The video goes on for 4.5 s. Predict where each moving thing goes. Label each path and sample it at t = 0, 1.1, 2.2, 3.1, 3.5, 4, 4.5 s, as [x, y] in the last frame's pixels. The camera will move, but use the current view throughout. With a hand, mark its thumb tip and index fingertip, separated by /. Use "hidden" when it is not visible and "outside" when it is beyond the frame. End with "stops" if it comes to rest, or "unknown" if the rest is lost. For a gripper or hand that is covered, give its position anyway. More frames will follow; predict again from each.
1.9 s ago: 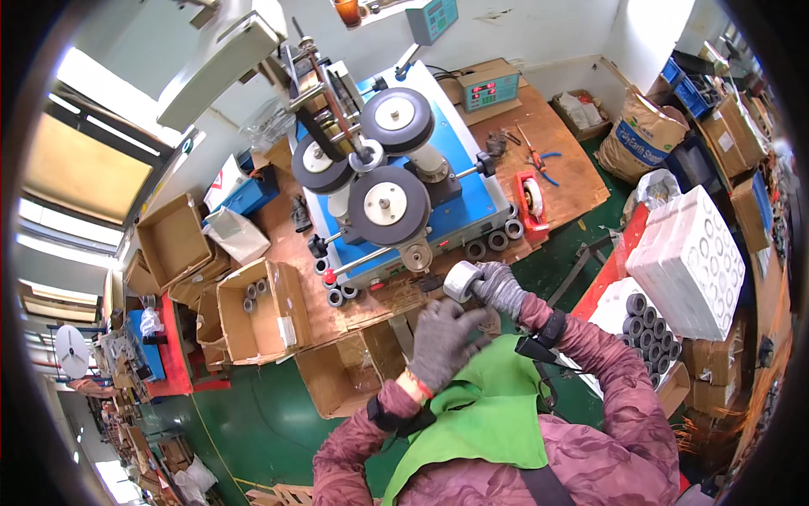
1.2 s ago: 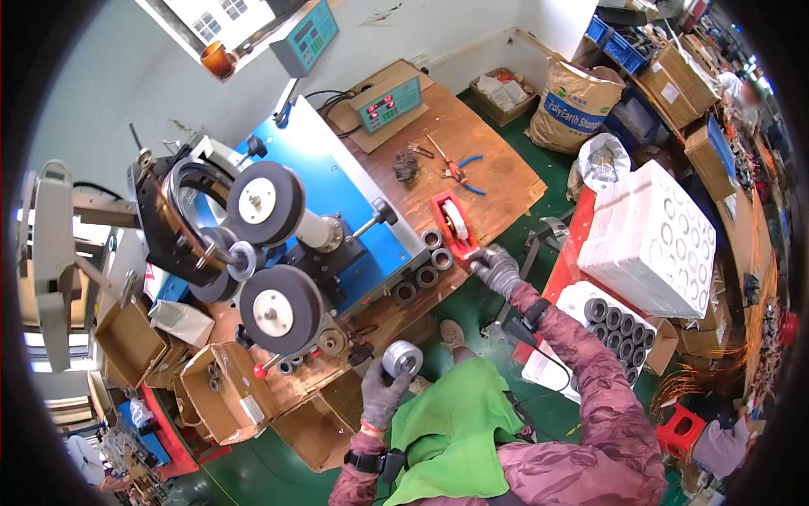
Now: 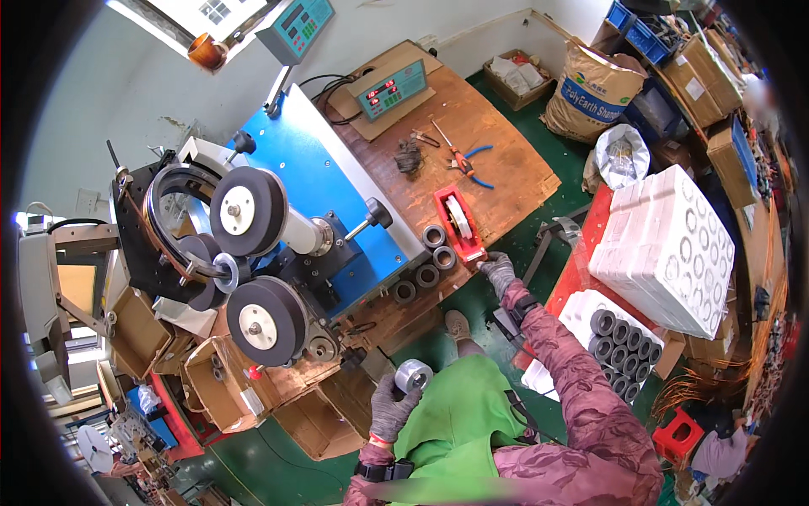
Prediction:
tape-wrapped metal ring core: [413, 377] [352, 404] [239, 369] [225, 369] stops
left hand: [418, 390]/[407, 379] [372, 415]/[355, 397] [247, 351]/[245, 348] [330, 412]/[334, 413] [353, 424]/[356, 424] [370, 417]/[372, 414] [370, 416]/[372, 411]
right hand: [477, 261]/[485, 254] [366, 410]/[351, 388] [409, 377]/[420, 382] [435, 338]/[434, 338] [497, 312]/[497, 311] [498, 307]/[498, 312] [500, 315]/[503, 315]

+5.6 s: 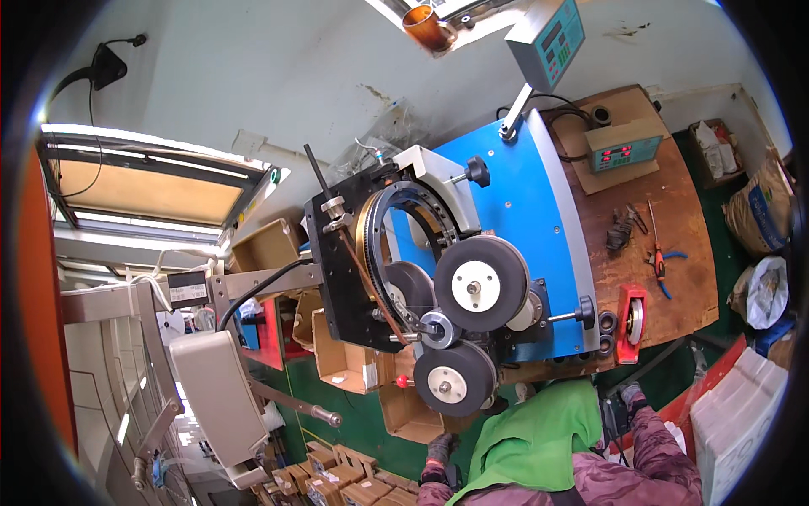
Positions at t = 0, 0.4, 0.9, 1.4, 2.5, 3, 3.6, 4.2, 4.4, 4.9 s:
left hand: [449, 435]/[454, 434] [410, 396]/[416, 392] [368, 244]/[353, 239] [360, 220]/[360, 220] [369, 209]/[366, 213] [381, 200]/[373, 202] [420, 387]/[410, 369] [441, 392]/[441, 384] [451, 367]/[460, 358] [465, 351]/[485, 347]
right hand: [618, 387]/[620, 388] [621, 375]/[621, 384] [381, 180]/[384, 179] [347, 186]/[348, 192] [356, 181]/[350, 178] [346, 169]/[362, 170] [229, 433]/[223, 402] [517, 405]/[514, 391] [549, 423]/[546, 411] [608, 441]/[602, 437]

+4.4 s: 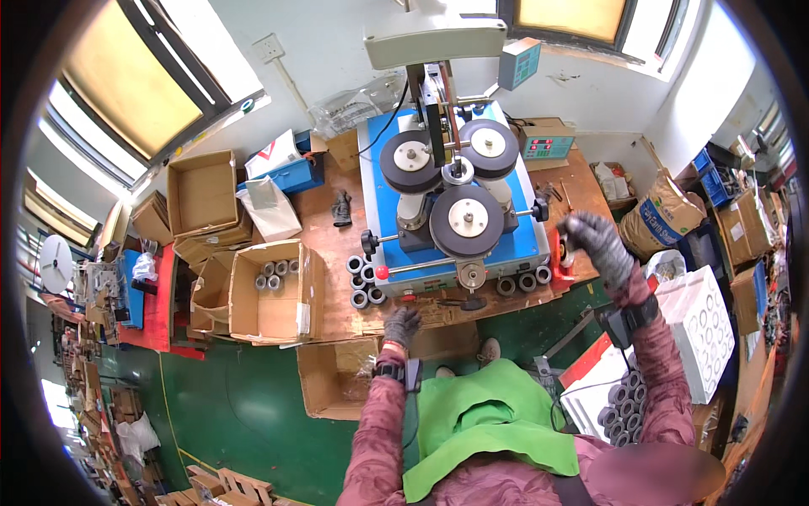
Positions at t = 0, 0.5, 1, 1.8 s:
left hand: [401, 306]/[406, 304] [410, 297]/[426, 300] [402, 299]/[419, 293] [401, 282]/[394, 276]
right hand: [571, 225]/[561, 228] [590, 322]/[582, 326] [579, 318]/[572, 323] [477, 196]/[472, 197]

